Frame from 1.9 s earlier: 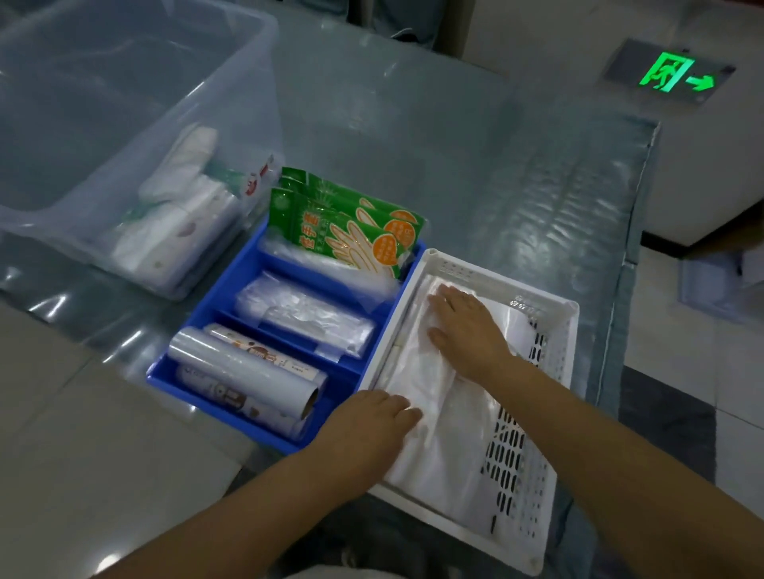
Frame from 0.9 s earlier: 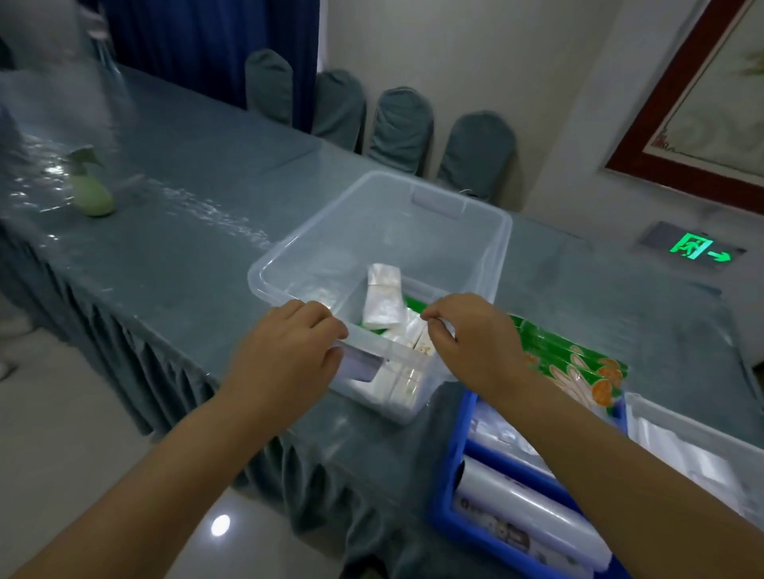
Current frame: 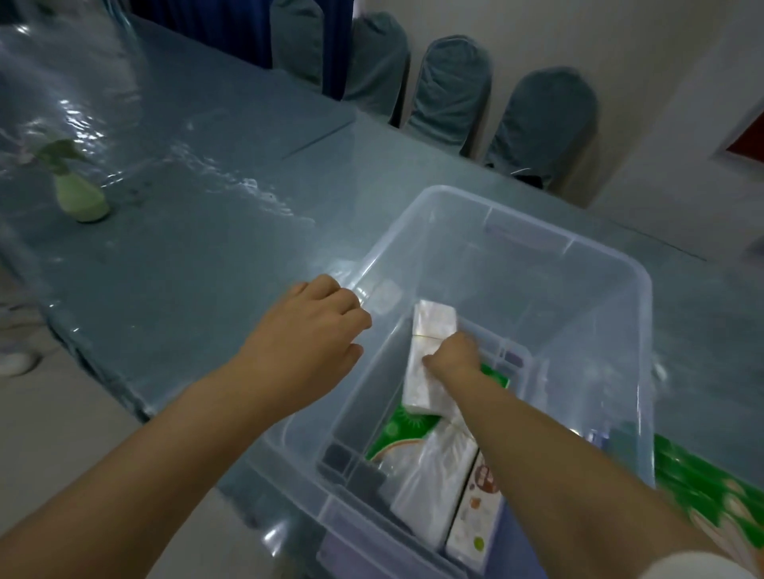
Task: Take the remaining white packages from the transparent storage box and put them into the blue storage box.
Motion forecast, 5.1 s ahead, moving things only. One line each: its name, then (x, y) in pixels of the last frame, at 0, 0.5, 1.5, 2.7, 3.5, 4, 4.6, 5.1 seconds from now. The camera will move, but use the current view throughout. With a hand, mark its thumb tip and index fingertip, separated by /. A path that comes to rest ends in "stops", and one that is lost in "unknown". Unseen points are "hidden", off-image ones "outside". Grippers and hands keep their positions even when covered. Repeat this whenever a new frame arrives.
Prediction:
rubber-banded white bag bundle: (430, 356) (434, 324) (369, 245) (455, 288) outside outside outside outside
rubber-banded white bag bundle: (439, 475) (439, 475) (443, 478) (457, 317) outside outside outside outside
left hand: (349, 354)/(358, 330) (379, 294)/(379, 268) (365, 217)/(362, 204) (476, 248)/(472, 225) outside outside outside outside
right hand: (421, 360)/(449, 346) (424, 321)/(428, 315) (460, 424)/(442, 409) (452, 335)/(507, 308) outside outside outside outside

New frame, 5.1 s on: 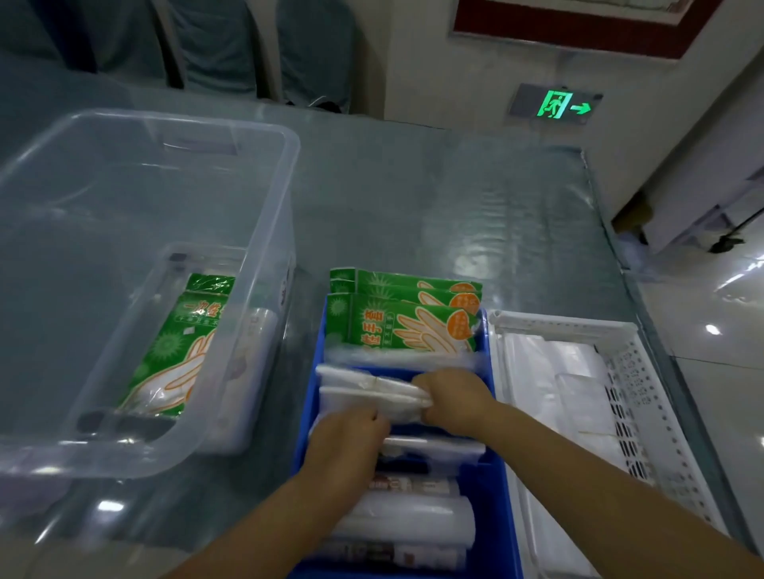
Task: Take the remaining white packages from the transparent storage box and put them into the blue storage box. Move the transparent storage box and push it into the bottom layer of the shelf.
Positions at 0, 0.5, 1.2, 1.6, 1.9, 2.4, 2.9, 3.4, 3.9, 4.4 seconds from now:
rubber-banded white bag bundle: (376, 384) (378, 390) (383, 384) (366, 384) (376, 387) (390, 389) (410, 397) (415, 396) (413, 392) (367, 423)
rubber-banded white bag bundle: (374, 402) (381, 409) (386, 402) (371, 400) (385, 406) (390, 406) (410, 415) (415, 413) (413, 409) (366, 443)
clear pack of plastic bags: (406, 448) (405, 447) (402, 443) (394, 436) (399, 438) (401, 434) stops
left hand: (367, 488)/(371, 466) (370, 434)/(379, 423) (384, 426)/(388, 430) (371, 433)/(373, 425) (370, 438)/(364, 425) (354, 468)/(359, 456) (387, 401)/(402, 369) (402, 388)/(397, 365) (383, 375)/(384, 364) (316, 372)/(308, 370)
right hand: (420, 414)/(417, 406) (431, 421)/(419, 404) (415, 397)/(404, 389) (397, 407)/(375, 375) (410, 395)/(385, 366) (444, 438)/(442, 424) (455, 388)/(447, 368) (443, 379)/(443, 368) (445, 380)/(439, 361) (390, 318)/(399, 340)

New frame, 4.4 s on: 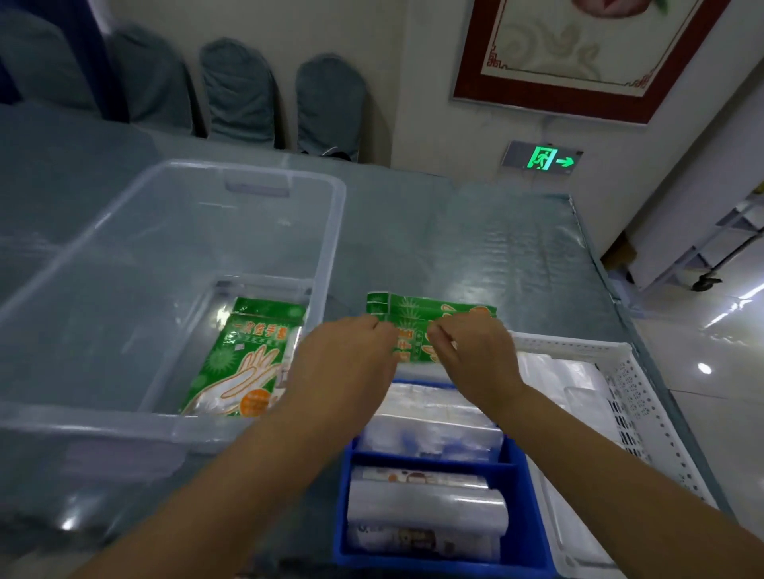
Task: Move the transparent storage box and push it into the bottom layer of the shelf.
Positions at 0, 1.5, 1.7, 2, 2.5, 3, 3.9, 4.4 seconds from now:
transparent storage box: (179, 310) (439, 339) (668, 514) outside outside outside outside outside
left hand: (381, 364)/(376, 362) (54, 318)/(79, 252) (373, 519)/(383, 429) outside outside outside outside outside
right hand: (433, 324)/(438, 344) outside unknown

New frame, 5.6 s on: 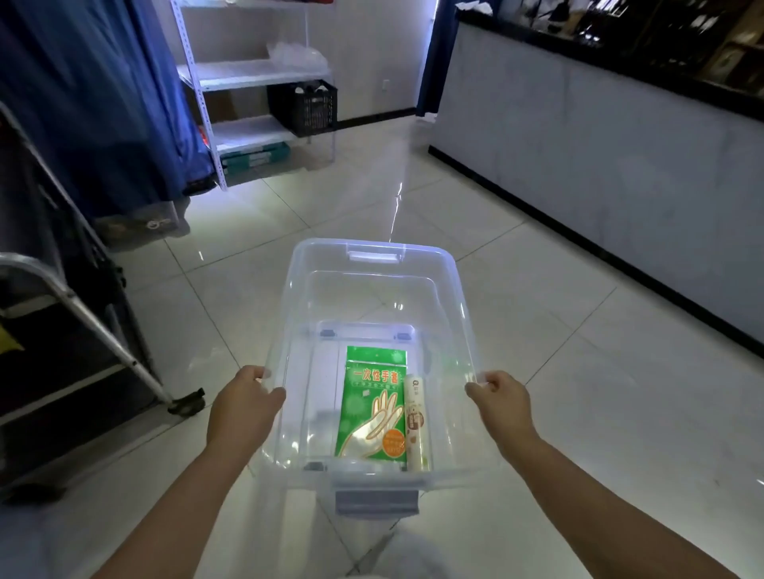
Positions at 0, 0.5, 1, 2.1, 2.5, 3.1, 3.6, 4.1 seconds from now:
transparent storage box: (376, 376) (361, 229) (315, 154) (298, 81) (278, 71) (261, 83) (268, 136) (263, 171)
left hand: (278, 388)/(268, 373) (304, 224)/(297, 222) (271, 147)/(264, 148) (272, 75)/(267, 75) (256, 64)/(251, 66) (262, 81)/(256, 85) (275, 136)/(271, 140) (279, 169)/(276, 176)
right hand: (469, 388)/(471, 383) (421, 226)/(423, 225) (360, 150)/(362, 149) (327, 68)/(327, 69) (304, 56)/(304, 57) (276, 62)/(278, 59) (271, 115)/(273, 111) (263, 150)/(261, 151)

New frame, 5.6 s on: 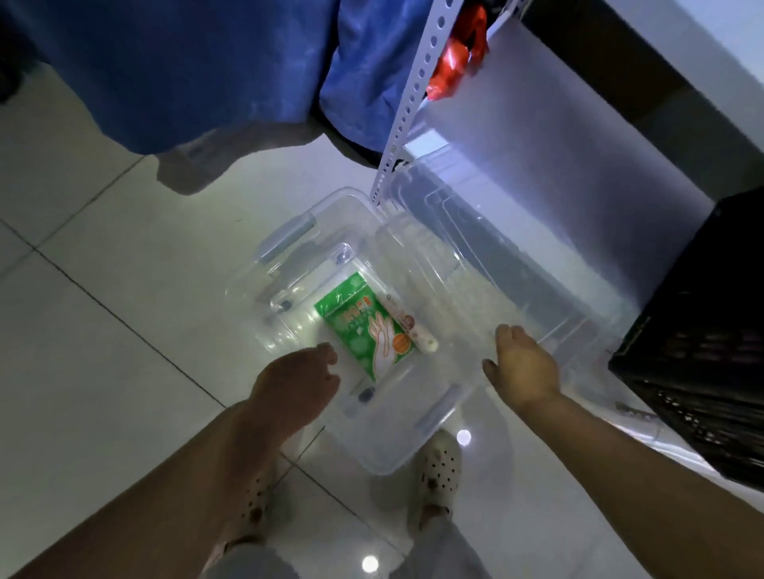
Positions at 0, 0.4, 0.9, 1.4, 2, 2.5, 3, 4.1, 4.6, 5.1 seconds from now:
transparent storage box: (358, 328) (358, 328) (358, 328) (358, 328) (380, 330) (386, 327) (387, 332) (609, 328) (605, 250) (594, 176)
transparent box lid: (489, 269) (400, 298) (368, 306) (373, 295) (389, 308) (406, 316) (395, 319) (551, 295) (558, 247) (555, 193)
left hand: (330, 370)/(337, 354) (225, 380)/(237, 367) (279, 381)/(325, 363) (299, 372)/(353, 363) (331, 374)/(340, 335) (293, 269)/(280, 251) (294, 269)/(281, 276) (528, 319)/(558, 288) (502, 283)/(468, 254) (526, 95)/(520, 69)
right hand: (486, 356)/(497, 337) (352, 451)/(360, 431) (334, 453)/(340, 437) (424, 410)/(434, 422) (463, 416)/(486, 411) (404, 362)/(418, 338) (466, 393)/(485, 403) (676, 484)/(675, 484) (619, 330)/(595, 326) (696, 288)/(703, 284)

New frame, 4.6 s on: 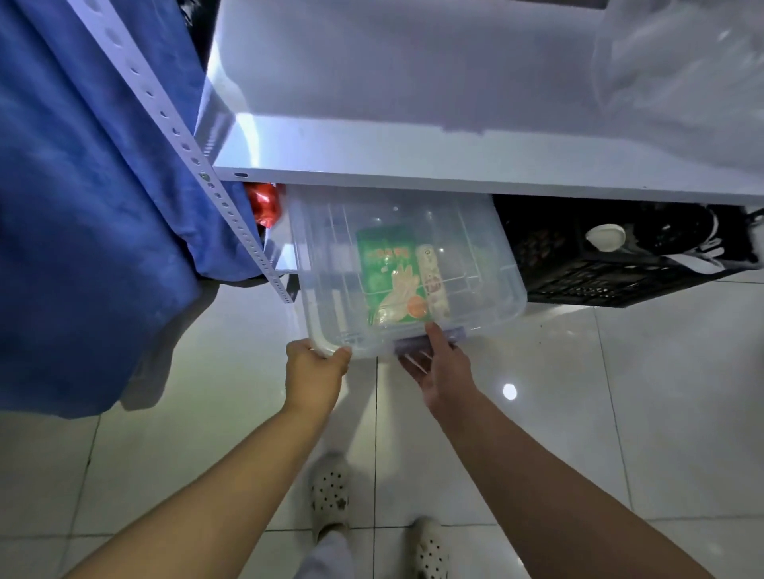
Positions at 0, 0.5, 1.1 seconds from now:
transparent storage box: (403, 275) (374, 240) (364, 237)
transparent box lid: (403, 263) (368, 219) (356, 211)
left hand: (350, 350)/(326, 349) (298, 245)/(282, 246) (283, 229)/(265, 228)
right hand: (424, 324)/(419, 325) (452, 266)/(451, 264) (421, 257)/(433, 244)

